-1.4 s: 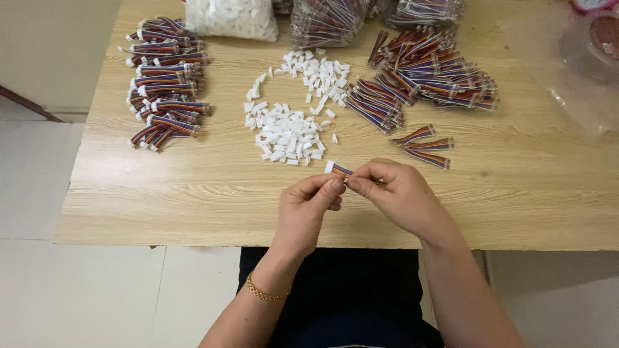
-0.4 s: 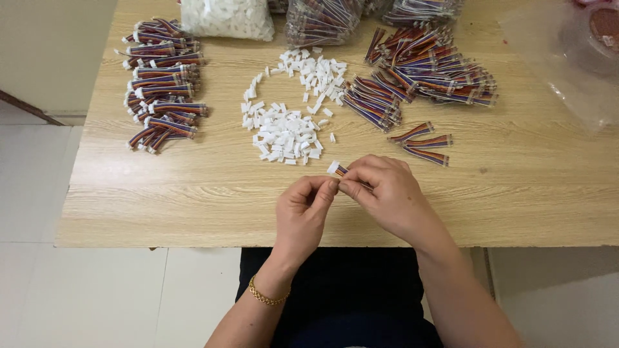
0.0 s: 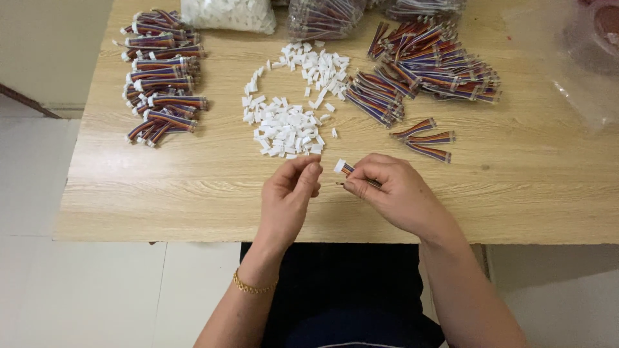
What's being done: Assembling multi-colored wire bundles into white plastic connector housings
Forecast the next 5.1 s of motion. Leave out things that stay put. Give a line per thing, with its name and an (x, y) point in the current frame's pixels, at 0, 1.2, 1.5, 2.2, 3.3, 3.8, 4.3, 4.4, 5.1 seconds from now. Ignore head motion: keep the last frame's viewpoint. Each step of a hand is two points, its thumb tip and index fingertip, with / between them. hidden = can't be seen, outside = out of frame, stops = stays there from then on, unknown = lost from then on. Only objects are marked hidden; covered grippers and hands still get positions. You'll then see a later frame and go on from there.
left hand: (314, 166)/(319, 159) (331, 180)/(336, 170) (329, 181)/(336, 170) (331, 182)/(336, 168) (328, 180)/(332, 166) stops

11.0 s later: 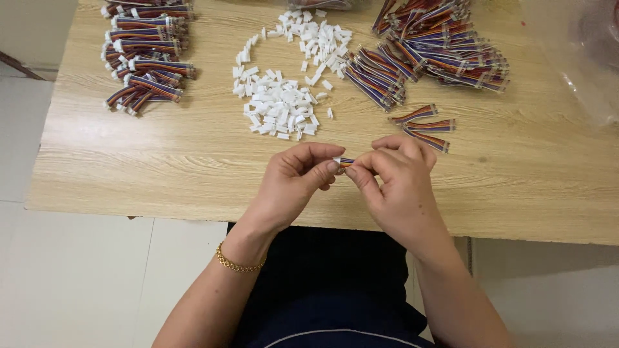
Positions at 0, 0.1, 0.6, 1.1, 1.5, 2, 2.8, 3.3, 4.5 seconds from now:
left hand: (337, 163)/(340, 149) (336, 164)/(338, 150) (331, 162)/(335, 153) (334, 164)/(337, 152) (336, 165)/(338, 158) (331, 155)/(335, 157) (330, 157)/(335, 162) (326, 159)/(333, 165) (326, 164)/(333, 152)
right hand: (349, 166)/(356, 174) (349, 167)/(354, 174) (348, 165)/(354, 171) (350, 163)/(356, 172) (349, 161)/(355, 168) (347, 156)/(351, 160) (343, 163)/(347, 166) (343, 164)/(347, 171) (347, 176)/(351, 182)

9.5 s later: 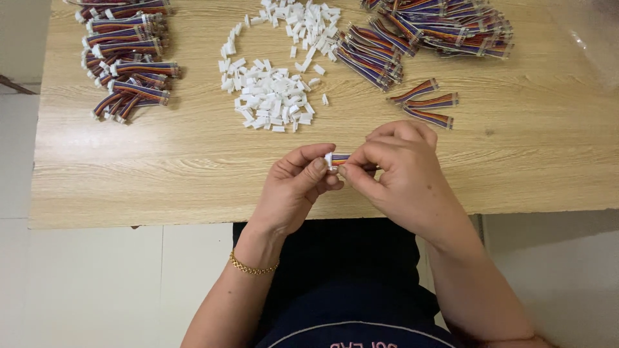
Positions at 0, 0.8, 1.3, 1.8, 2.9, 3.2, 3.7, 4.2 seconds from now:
multi-colored wire bundle with white connector: (342, 159) (339, 160) (338, 162) (340, 159) (356, 104) (350, 98) (330, 65) (351, 4)
left hand: (323, 165)/(331, 150) (321, 166)/(326, 150) (320, 167)/(327, 151) (322, 165)/(326, 150) (328, 105)/(334, 86) (323, 99)/(328, 78) (301, 71)/(310, 51) (318, 14)/outside
right hand: (347, 166)/(354, 175) (344, 164)/(356, 178) (337, 167)/(350, 176) (341, 164)/(353, 174) (360, 118)/(365, 123) (354, 114)/(361, 114) (334, 80)/(342, 77) (358, 20)/(368, 22)

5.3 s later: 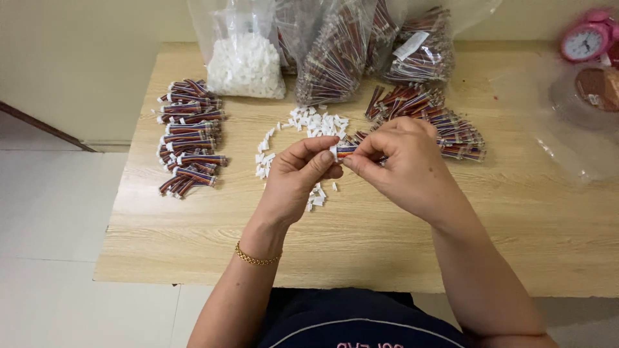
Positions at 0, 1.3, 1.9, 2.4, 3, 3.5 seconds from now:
multi-colored wire bundle with white connector: (348, 152) (343, 156) (344, 162) stops
left hand: (328, 155)/(332, 141) (329, 160)/(331, 145) (331, 165)/(333, 150) (333, 166)/(335, 153) (332, 166)/(333, 152) (330, 167)/(330, 154)
right hand: (351, 161)/(358, 163) (343, 163)/(350, 167) (350, 168)/(352, 170) (351, 168)/(355, 171) (349, 169)/(353, 174) (346, 171)/(347, 175)

